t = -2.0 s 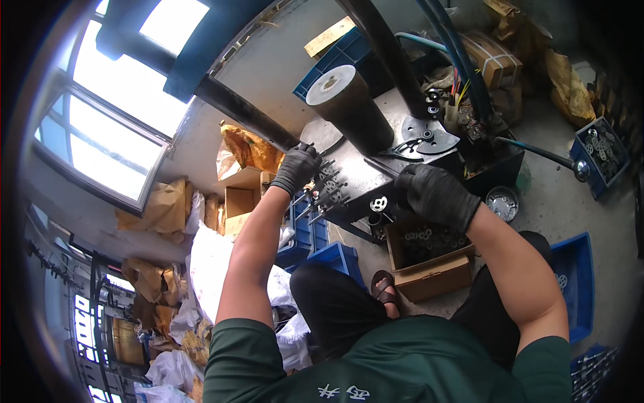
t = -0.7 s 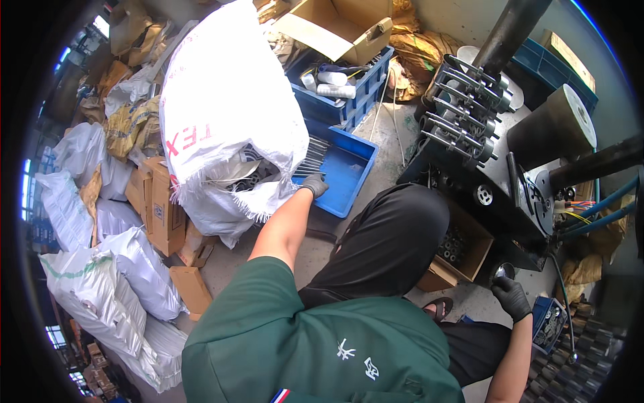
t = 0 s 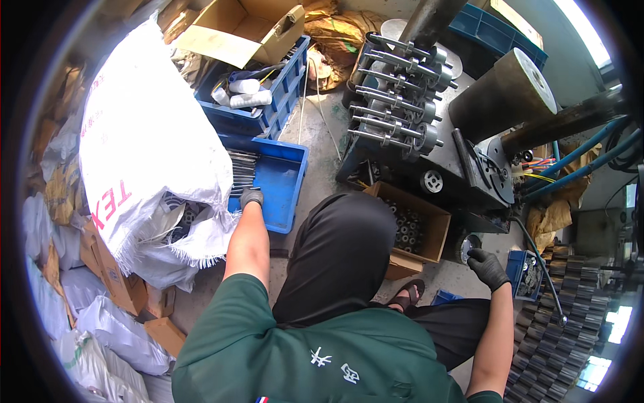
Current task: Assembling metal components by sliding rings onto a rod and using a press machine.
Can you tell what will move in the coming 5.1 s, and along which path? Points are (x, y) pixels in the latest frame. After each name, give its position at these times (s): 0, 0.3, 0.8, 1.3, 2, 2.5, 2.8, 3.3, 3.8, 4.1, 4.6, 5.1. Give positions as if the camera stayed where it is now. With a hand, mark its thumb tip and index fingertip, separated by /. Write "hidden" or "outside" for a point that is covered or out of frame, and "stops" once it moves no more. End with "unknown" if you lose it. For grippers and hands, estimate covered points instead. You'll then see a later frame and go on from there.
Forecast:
stepped steel rod: hidden (221, 196) (281, 157) (504, 141) (498, 176) (491, 213) (481, 191) (479, 209) (458, 231) (455, 232) (459, 227) (460, 220)
left hand: (258, 194)/(251, 191) (268, 197)/(265, 199) (279, 166)/(276, 159) (518, 131)/(520, 128) (486, 191)/(482, 185) (478, 219)/(477, 213) (471, 216)/(476, 199) (469, 239)/(474, 220) (446, 251)/(448, 245) (446, 250)/(449, 243) (450, 240)/(452, 233) (453, 236)/(454, 228)
right hand: (470, 262)/(469, 256) (467, 257)/(466, 250) (468, 258)/(467, 253) (450, 265)/(446, 255) (385, 215)/(380, 202) (391, 243)/(385, 232) (399, 231)/(393, 221) (461, 224)/(462, 207) (484, 221)/(490, 201) (496, 221)/(497, 208) (493, 216)/(486, 203) (482, 214)/(473, 202)

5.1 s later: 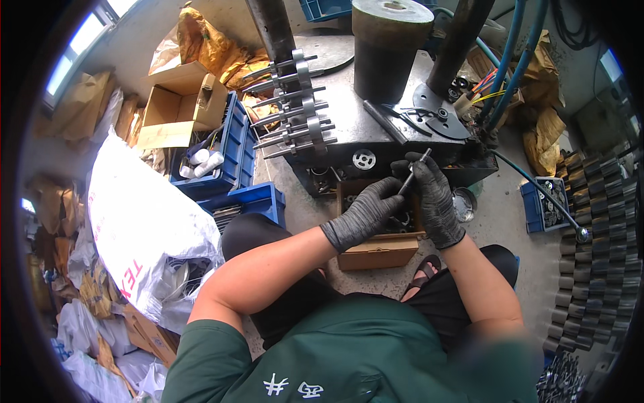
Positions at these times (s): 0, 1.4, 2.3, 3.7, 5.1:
stepped steel rod: (408, 181) (329, 110) (334, 112) (408, 181) (410, 167)
small toothed metal ring: (415, 167) (329, 107) (333, 108) (407, 169) (401, 150)
thick perforated metal disc: (363, 159) (360, 162) (363, 163) (443, 184) (400, 5)
left hand: (404, 200)/(408, 192) (342, 135)/(349, 125) (345, 136)/(352, 127) (414, 193)/(418, 189) (415, 169)/(409, 159)
right hand: (417, 164)/(406, 158) (369, 155)/(367, 152) (374, 154)/(379, 148) (442, 182)/(442, 179) (427, 5)/outside

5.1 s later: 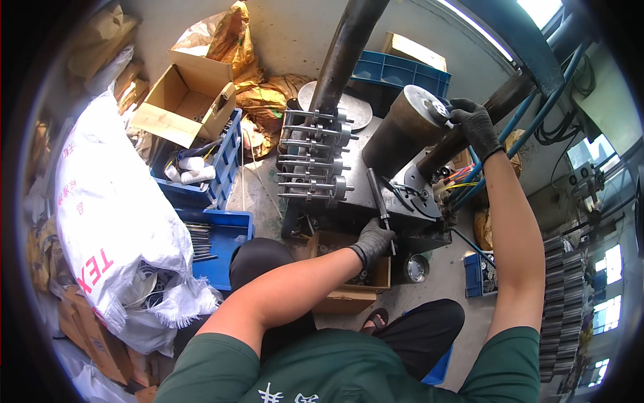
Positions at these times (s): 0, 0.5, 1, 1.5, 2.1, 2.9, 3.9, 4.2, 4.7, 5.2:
dark metal sleeve tube: (377, 193) (380, 194) (380, 193) (379, 193) (382, 193) (419, 154) (452, 35) (445, 30) (446, 32) (456, 40)
stepped steel rod: (389, 233) (391, 234) (392, 234) (392, 235) (394, 235) (402, 203) (433, 85) (427, 81) (430, 69) (438, 74)
small toothed metal ring: (385, 217) (388, 217) (387, 217) (388, 217) (390, 217) (402, 190) (442, 69) (436, 62) (434, 61) (443, 63)
press lever with ball knob: (477, 250) (477, 250) (477, 250) (477, 250) (477, 250) (517, 264) (520, 233) (524, 250) (500, 261) (481, 272)
left hand: (394, 235)/(389, 226) (394, 234)/(383, 219) (394, 233)/(384, 219) (394, 234)/(383, 219) (396, 232)/(386, 218) (403, 201)/(408, 175) (442, 74)/(442, 63) (435, 72)/(437, 58) (433, 79)/(429, 71) (440, 81)/(435, 77)
right hand: (454, 111)/(450, 104) (435, 107)/(445, 99) (447, 99)/(447, 94) (443, 99)/(443, 96) (469, 100)/(469, 96) (519, 257)/(521, 252) (534, 187)/(533, 188) (524, 226)/(528, 215) (493, 287)/(492, 272) (474, 312)/(475, 312)

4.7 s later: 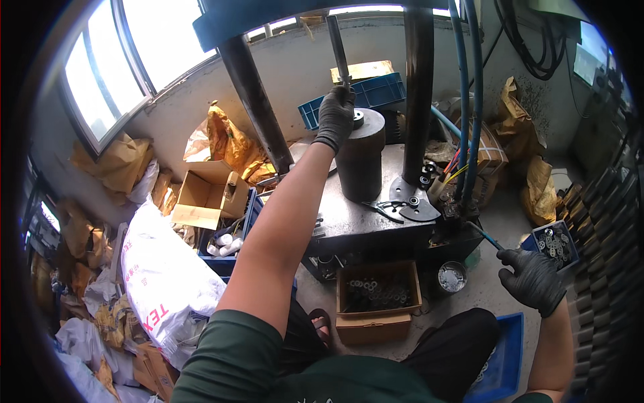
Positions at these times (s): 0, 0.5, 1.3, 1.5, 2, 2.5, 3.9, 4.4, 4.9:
dark metal sleeve tube: (338, 46) (350, 47) (351, 70) hidden hidden hidden (349, 79) stops
press lever with ball knob: (491, 241) (489, 261) (491, 261) (489, 250) (507, 210) (490, 255) (491, 252) (492, 251) (493, 246)
left hand: (354, 95)/(349, 89) (359, 92)/(356, 91) (360, 92)/(359, 95) (363, 96)/(363, 96) (365, 110)/(360, 95) (367, 104)/(362, 96) (356, 89)/(359, 92) stops
right hand: (506, 274)/(504, 256) (499, 310)/(501, 310) (502, 301)/(508, 304) (512, 280)/(514, 274) (532, 159)/(534, 145) (505, 302)/(504, 295) (509, 295)/(506, 288) (513, 292)/(508, 284) (517, 280)/(511, 271)

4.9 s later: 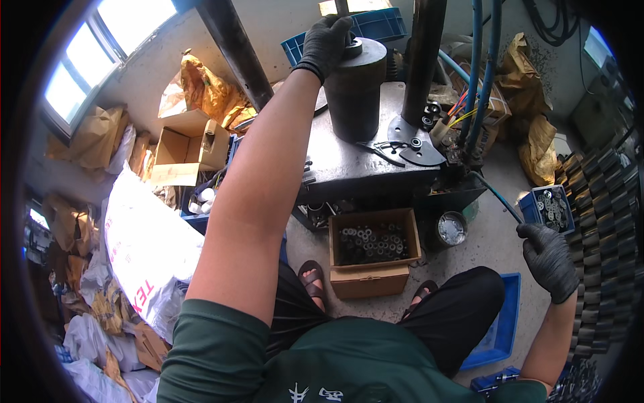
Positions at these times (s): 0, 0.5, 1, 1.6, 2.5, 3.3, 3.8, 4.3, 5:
dark metal sleeve tube: (342, 10) (346, 13) (347, 11) (379, 96) (351, 165) stops
stepped steel rod: hidden hidden hidden hidden (367, 212) (361, 205) (339, 198) (269, 143) (271, 156)
small toothed metal ring: hidden hidden hidden hidden (361, 200) (360, 208) (332, 204) (259, 146) hidden
thick perforated metal disc: (353, 47) (353, 47) (353, 47) (362, 127) (369, 220) (382, 225) (338, 215) (283, 140) (283, 151)
press lever with ball knob: (505, 203) (507, 209) (524, 147) (516, 146) (522, 197) stops
left hand: (349, 19)/(352, 24) (351, 20)/(351, 24) (351, 19)/(353, 20) (379, 100)/(378, 80) (362, 183)/(373, 198) (369, 215)/(371, 198) (346, 210)/(342, 191) (259, 141)/(265, 137) (216, 185)/(222, 181)
right hand: (529, 243)/(523, 232) (523, 255)/(517, 249) (548, 77)/(550, 68) (537, 77)/(544, 80) (398, 232)/(394, 224) (407, 218)/(378, 219) (389, 224)/(374, 233) (382, 232)/(371, 238) (443, 214)/(437, 204)

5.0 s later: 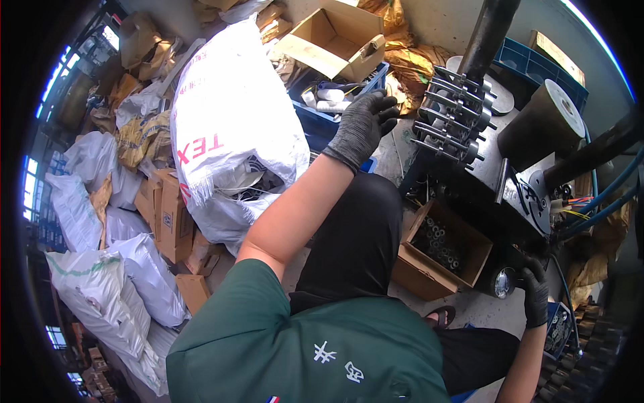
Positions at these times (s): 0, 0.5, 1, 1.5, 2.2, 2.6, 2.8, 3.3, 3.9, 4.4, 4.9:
stepped steel rod: hidden hidden hidden hidden (520, 137) (530, 161) (526, 164) (523, 175) (525, 189) (516, 225) (499, 252)
left hand: (378, 97)/(383, 98) (337, 197)/(332, 192) (334, 199)/(330, 196) (331, 180)/(330, 185) (532, 144)/(538, 134) (525, 192)/(531, 176) (524, 194)/(528, 182) (519, 204)/(521, 194) (520, 213)/(521, 205) (508, 250)/(516, 240) (482, 272)/(484, 262)
right hand: (525, 271)/(524, 259) (519, 288)/(521, 281) (518, 305)/(518, 298) (509, 293)/(508, 288) (483, 287)/(482, 278) (444, 259)/(447, 245) (432, 253)/(436, 237) (437, 255)/(439, 238) (444, 255)/(447, 236) (526, 238)/(523, 222) (524, 242)/(530, 223)

